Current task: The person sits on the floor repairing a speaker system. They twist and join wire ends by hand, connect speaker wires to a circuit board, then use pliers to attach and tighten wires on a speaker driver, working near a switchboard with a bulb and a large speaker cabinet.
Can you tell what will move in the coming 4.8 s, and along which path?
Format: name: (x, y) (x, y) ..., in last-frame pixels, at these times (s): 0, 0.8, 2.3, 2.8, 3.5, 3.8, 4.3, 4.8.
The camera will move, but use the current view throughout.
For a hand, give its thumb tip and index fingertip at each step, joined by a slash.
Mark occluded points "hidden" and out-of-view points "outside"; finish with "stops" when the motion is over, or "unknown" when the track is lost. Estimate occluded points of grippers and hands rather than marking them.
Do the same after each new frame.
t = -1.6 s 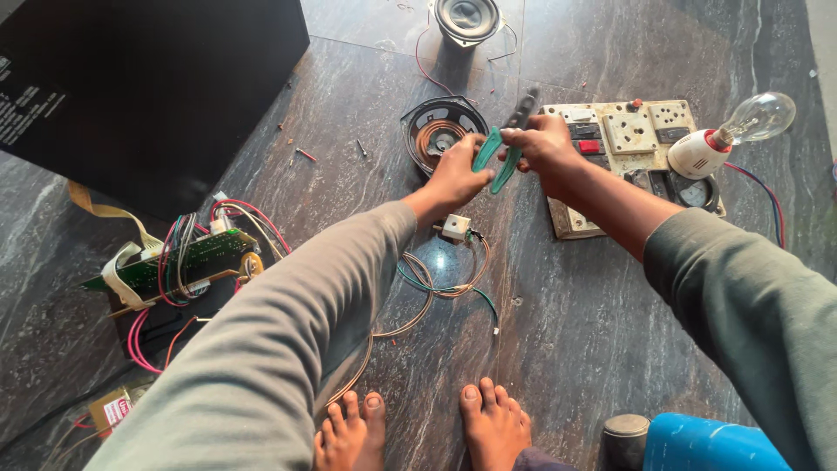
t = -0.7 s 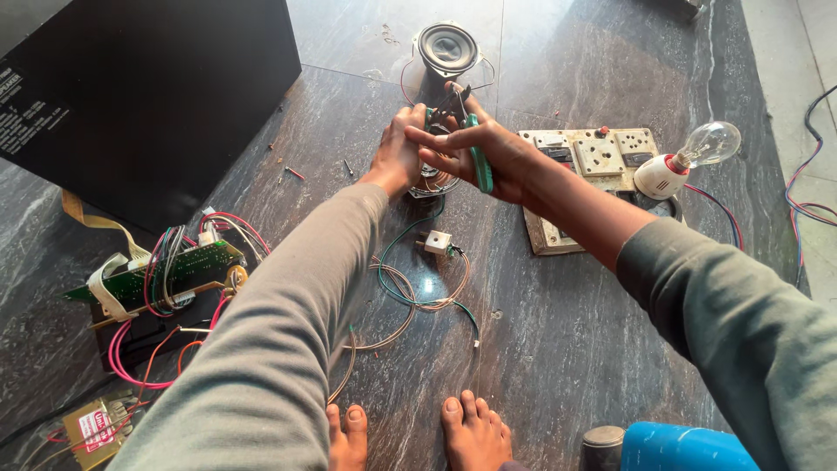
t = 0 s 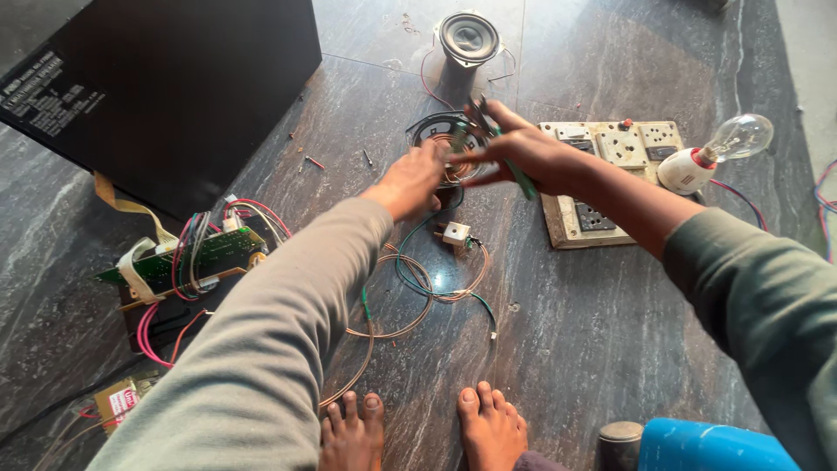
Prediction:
green-handled wire stripper pliers: (497, 141) (497, 140) (509, 190) (527, 172) (514, 187) (515, 187) (514, 231) (544, 167)
black speaker driver with exposed copper coil: (446, 148) (444, 154) (452, 163) (461, 161) (463, 165) (465, 166) (469, 172) (460, 151)
left hand: (440, 204)/(445, 144) (415, 150)/(427, 144) (432, 150)/(438, 147) (442, 148)/(446, 147) (438, 154)/(450, 149) (449, 150)/(457, 147) (452, 148)/(459, 148) (437, 131)/(448, 129)
right hand: (484, 156)/(475, 102) (507, 162)/(470, 116) (518, 206)/(518, 186) (515, 180)/(521, 153) (527, 208)/(510, 175) (527, 209)/(505, 178) (512, 252)/(508, 238) (538, 195)/(543, 161)

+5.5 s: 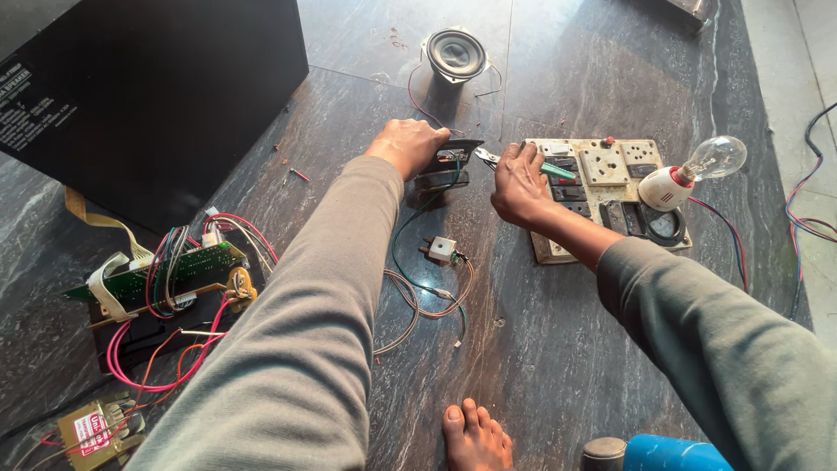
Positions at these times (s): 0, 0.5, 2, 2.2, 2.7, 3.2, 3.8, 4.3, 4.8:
green-handled wire stripper pliers: (513, 165) (501, 166) (500, 158) (485, 165) (517, 201) (501, 185) (475, 159) stops
black speaker driver with exposed copper coil: (446, 165) (446, 165) (445, 165) (444, 165) (445, 165) (449, 168) (450, 164) (436, 151) (437, 149)
thin green wire with white connector: (407, 279) (407, 279) (407, 279) (407, 279) (407, 279) (405, 283) (429, 250) (425, 241) (397, 250)
left hand: (428, 143)/(438, 141) (426, 143)/(440, 140) (426, 146)/(437, 144) (428, 148)/(437, 145) (425, 145)/(438, 142) (437, 156)/(440, 153) (435, 151)/(436, 151) (439, 151)/(434, 140) (461, 132)/(454, 142)
right hand: (506, 187)/(517, 149) (491, 187)/(504, 151) (496, 162)/(508, 155) (496, 173)/(502, 174) (516, 205)/(524, 171) (456, 173)/(470, 167) (518, 160)/(516, 164) (492, 127)/(487, 130) (501, 165)/(498, 165)

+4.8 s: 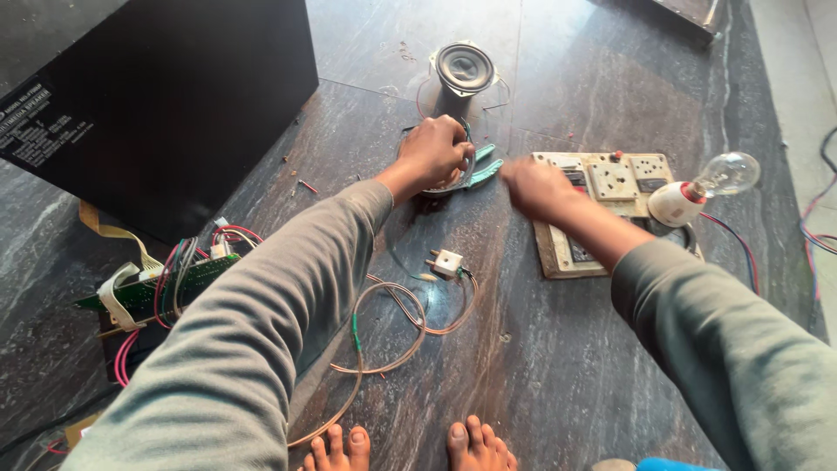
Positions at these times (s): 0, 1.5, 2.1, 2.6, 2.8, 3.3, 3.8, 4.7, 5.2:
green-handled wire stripper pliers: (479, 167) (480, 168) (477, 181) (508, 174) (495, 148) (484, 121) (467, 132) (491, 148) (505, 159)
black speaker driver with exposed copper coil: (445, 162) (456, 161) (449, 148) (385, 72) stops
thin green wire with white connector: (403, 266) (403, 205) (403, 205) (403, 205) (422, 239) (446, 250) (396, 261) (432, 209) (372, 248)
left hand: (469, 145)/(462, 155) (438, 156)/(434, 142) (430, 117)/(427, 111) (419, 103)/(402, 99) (437, 115)/(412, 111) (442, 112)/(442, 125) (433, 72)/(435, 100) (417, 95)/(420, 112) (431, 126)/(417, 122)
right hand: (509, 178)/(506, 178) (490, 165)/(499, 188) (511, 206)/(508, 210) (519, 190)/(518, 197) (490, 152)/(503, 171) (475, 125)/(468, 140) (454, 123)/(449, 144) (449, 168)/(440, 84) (491, 167)/(470, 125)

